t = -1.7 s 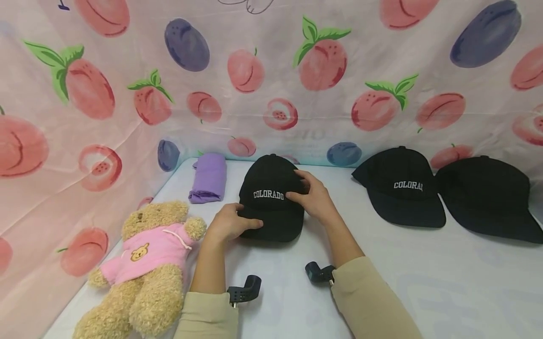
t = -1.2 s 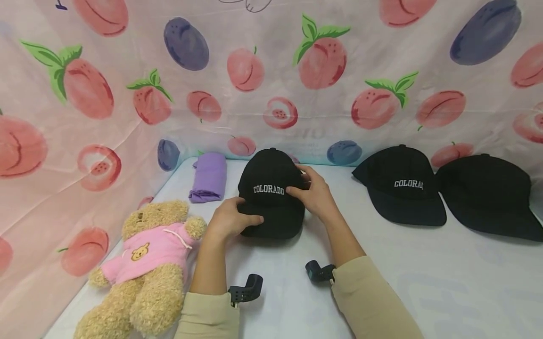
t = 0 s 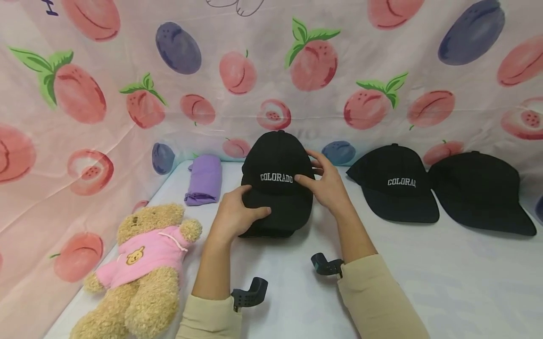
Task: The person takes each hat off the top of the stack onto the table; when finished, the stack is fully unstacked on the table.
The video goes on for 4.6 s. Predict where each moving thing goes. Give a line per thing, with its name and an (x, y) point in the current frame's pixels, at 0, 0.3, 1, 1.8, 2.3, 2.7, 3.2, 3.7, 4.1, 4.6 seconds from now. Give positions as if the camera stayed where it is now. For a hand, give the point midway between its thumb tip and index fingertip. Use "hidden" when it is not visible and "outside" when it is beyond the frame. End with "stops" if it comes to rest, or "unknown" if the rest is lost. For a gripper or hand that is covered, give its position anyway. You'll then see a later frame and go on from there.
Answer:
black COLORADO cap: (277, 181) (289, 176) (307, 172) (325, 173) (332, 179) (335, 184) (329, 183) (325, 180) stops
left hand: (260, 197) (271, 192) (290, 187) (307, 188) (315, 193) (318, 198) stops
right hand: (302, 162) (314, 158) (334, 154) (352, 156) (358, 163) (360, 169) (353, 168) (349, 165) stops

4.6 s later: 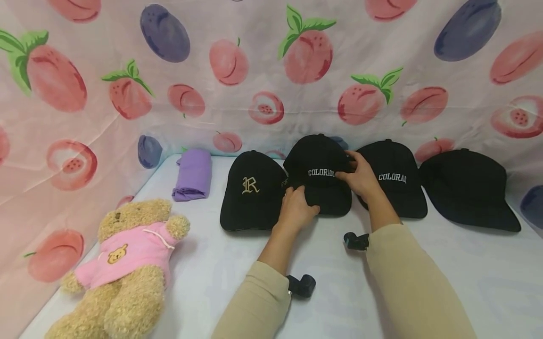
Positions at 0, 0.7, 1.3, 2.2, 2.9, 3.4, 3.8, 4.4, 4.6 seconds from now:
black cap with gold R: (253, 189) (253, 189) (253, 189) (254, 191) (253, 190) (253, 191) (257, 188) (249, 179) (247, 177)
left hand: (311, 196) (306, 190) (284, 184) (237, 196) (239, 207) (239, 210) (240, 205) (232, 198) (230, 195)
right hand: (343, 161) (347, 156) (336, 146) (302, 158) (273, 167) (270, 170) (273, 166) (268, 157) (265, 153)

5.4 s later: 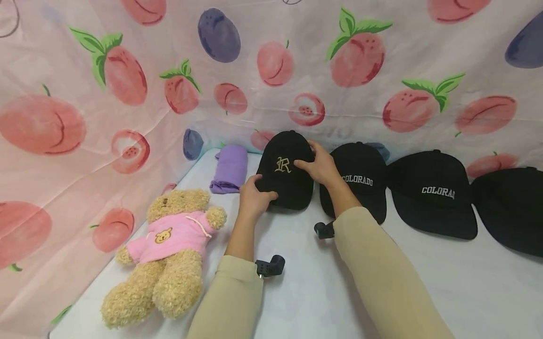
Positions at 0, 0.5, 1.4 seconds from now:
left hand: (270, 184) (273, 181) (284, 179)
right hand: (303, 150) (305, 151) (310, 160)

